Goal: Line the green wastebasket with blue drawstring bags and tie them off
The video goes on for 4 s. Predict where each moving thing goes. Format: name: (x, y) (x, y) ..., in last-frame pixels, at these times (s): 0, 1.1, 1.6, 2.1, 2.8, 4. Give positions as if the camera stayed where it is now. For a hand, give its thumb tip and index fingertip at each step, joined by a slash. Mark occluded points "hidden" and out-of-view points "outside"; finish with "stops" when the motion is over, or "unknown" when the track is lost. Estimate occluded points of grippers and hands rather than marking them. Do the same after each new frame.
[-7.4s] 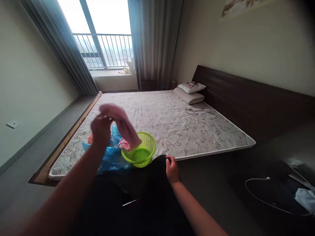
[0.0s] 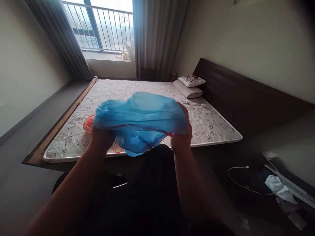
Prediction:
green mesh wastebasket: hidden (152, 133) (152, 133) (152, 133) (152, 133) (145, 137)
blue drawstring bag: (141, 122) (136, 135) (140, 132) (139, 140) (139, 137) (141, 144)
right hand: (175, 118)/(171, 107) (141, 128)/(141, 129) (161, 131)/(163, 131) (159, 142)/(160, 140) (154, 140)/(153, 132) (156, 128)/(156, 129)

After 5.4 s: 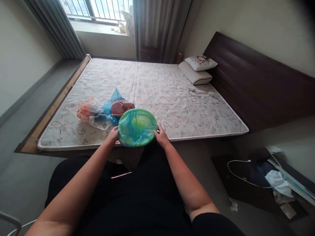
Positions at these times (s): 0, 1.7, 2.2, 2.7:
green mesh wastebasket: (138, 128) (89, 118) (94, 120) (93, 121)
left hand: (125, 130)/(123, 128) (124, 123)/(124, 117) (125, 125)/(126, 120) (126, 122)/(126, 120)

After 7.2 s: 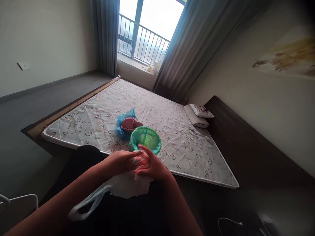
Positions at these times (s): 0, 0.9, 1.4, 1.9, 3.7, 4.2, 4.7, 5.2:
green mesh wastebasket: (145, 141) (145, 141) (145, 144) (156, 157) hidden (146, 135) (150, 133) (149, 133)
blue drawstring bag: (146, 140) (146, 140) (145, 143) (156, 156) hidden (147, 134) (149, 132) (150, 131)
white and orange plastic bag: (133, 175) (147, 152) (149, 153) (150, 153) hidden (146, 135) (151, 134) (151, 133)
left hand: (137, 168)/(142, 153) (149, 147)/(157, 149) (138, 139)/(136, 131) (146, 151)/(148, 150) (139, 136)/(138, 139) (138, 132)/(135, 131) unknown
right hand: (136, 175)/(141, 147) (134, 177)/(143, 159) unknown

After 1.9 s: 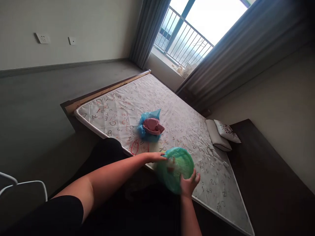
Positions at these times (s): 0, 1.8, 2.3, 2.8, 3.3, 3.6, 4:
green mesh wastebasket: (175, 170) hidden (167, 141) (171, 140) (172, 140) (167, 138) (171, 138)
blue drawstring bag: (176, 170) hidden (169, 141) (170, 139) (175, 140) (167, 135) (164, 134)
white and orange plastic bag: (171, 165) hidden (169, 142) (173, 142) (176, 142) (175, 139) hidden
left hand: (170, 164)/(170, 161) (162, 141)/(160, 145) (163, 137)/(159, 134) unknown

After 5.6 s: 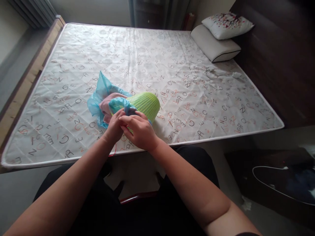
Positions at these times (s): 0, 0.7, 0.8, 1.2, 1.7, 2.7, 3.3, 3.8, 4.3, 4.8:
green mesh wastebasket: (142, 108) (142, 111) (143, 111) (152, 107) (157, 100) (105, 140) stops
blue drawstring bag: (123, 107) (130, 112) (131, 112) (135, 108) (133, 101) (141, 110) (110, 191) hidden outside (94, 212)
left hand: (127, 110)/(129, 112) (133, 119)/(135, 114) (130, 119)/(133, 112) (97, 108)/(95, 97) (85, 103)/(84, 103) (128, 108)/(128, 104) (151, 142)/(151, 124) (95, 151)/(104, 140) (39, 223)/(82, 188) (114, 144)/(123, 139)
right hand: (123, 126)/(117, 122) (146, 114)/(149, 115) (146, 112)/(151, 115) (166, 100)/(169, 105) (174, 101)/(175, 103) (148, 85)/(144, 86) unknown

